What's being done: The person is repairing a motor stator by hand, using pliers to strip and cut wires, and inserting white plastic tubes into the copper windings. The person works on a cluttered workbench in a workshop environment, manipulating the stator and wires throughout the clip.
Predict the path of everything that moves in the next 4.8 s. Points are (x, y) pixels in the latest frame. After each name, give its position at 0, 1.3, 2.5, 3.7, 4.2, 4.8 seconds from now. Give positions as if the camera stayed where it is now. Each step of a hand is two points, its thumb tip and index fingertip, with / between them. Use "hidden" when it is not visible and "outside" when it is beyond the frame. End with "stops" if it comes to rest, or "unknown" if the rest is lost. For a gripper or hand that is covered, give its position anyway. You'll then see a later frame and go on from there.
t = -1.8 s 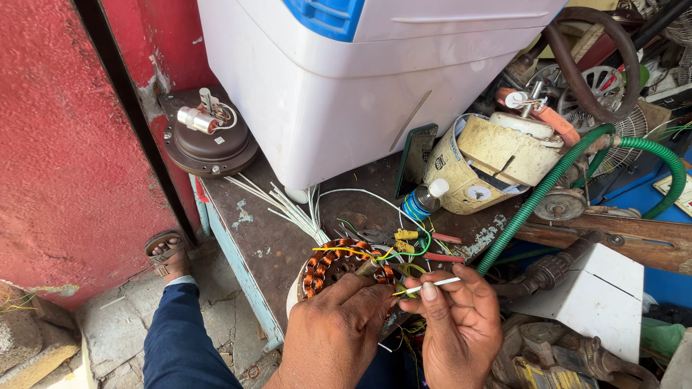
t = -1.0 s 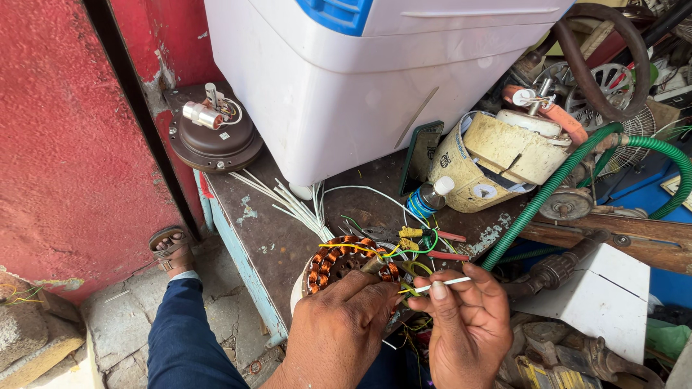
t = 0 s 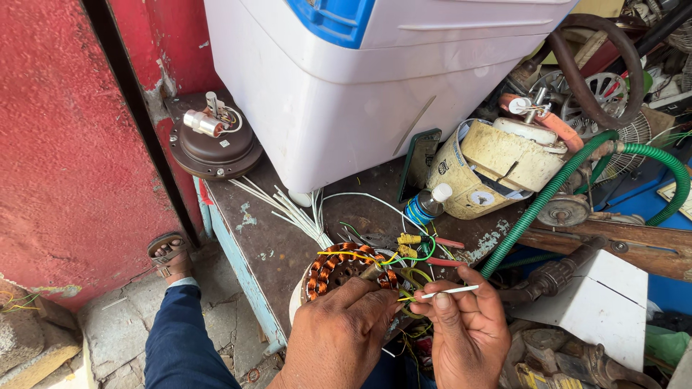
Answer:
white plastic tube: (450, 291) (416, 303) (395, 315) (386, 353) hidden hidden
left hand: (391, 314)/(392, 300) (378, 320)/(400, 260) (362, 328)/(392, 267) (360, 370)/(392, 323) (378, 351)/(385, 332) (360, 346)/(382, 322)
right hand: (442, 296)/(455, 268) (408, 304)/(445, 268) (412, 322)/(410, 306) (408, 364)/(413, 352) (403, 330)/(404, 329) (412, 312)/(406, 306)

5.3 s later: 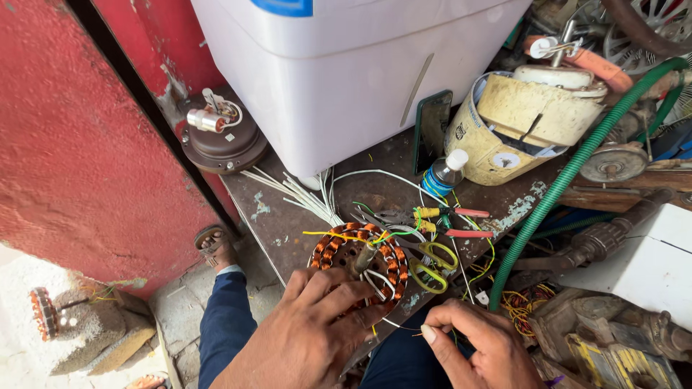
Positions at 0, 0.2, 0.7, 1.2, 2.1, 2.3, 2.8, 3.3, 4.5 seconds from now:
left hand: (353, 350)/(381, 312) (358, 329)/(381, 303) (390, 309)/(394, 290) (378, 309)/(385, 292) (380, 309)/(386, 296) (379, 309)/(387, 296) (381, 310)/(387, 296) (377, 318)/(383, 302) (374, 319)/(384, 299)
right hand: (429, 330)/(432, 324) (433, 334)/(433, 333) (426, 314)/(428, 291) (406, 307)/(410, 293) (412, 303)/(414, 290) (403, 289)/(402, 278) (408, 286)/(404, 280) (410, 291)/(402, 285) (397, 315)/(398, 309)

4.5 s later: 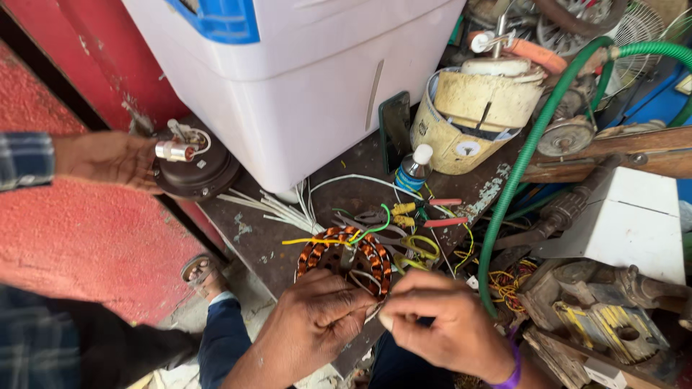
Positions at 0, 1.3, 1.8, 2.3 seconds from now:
right hand: (386, 312)/(387, 305) (383, 303)/(385, 299) (380, 302)/(384, 299) (386, 294)/(395, 297)

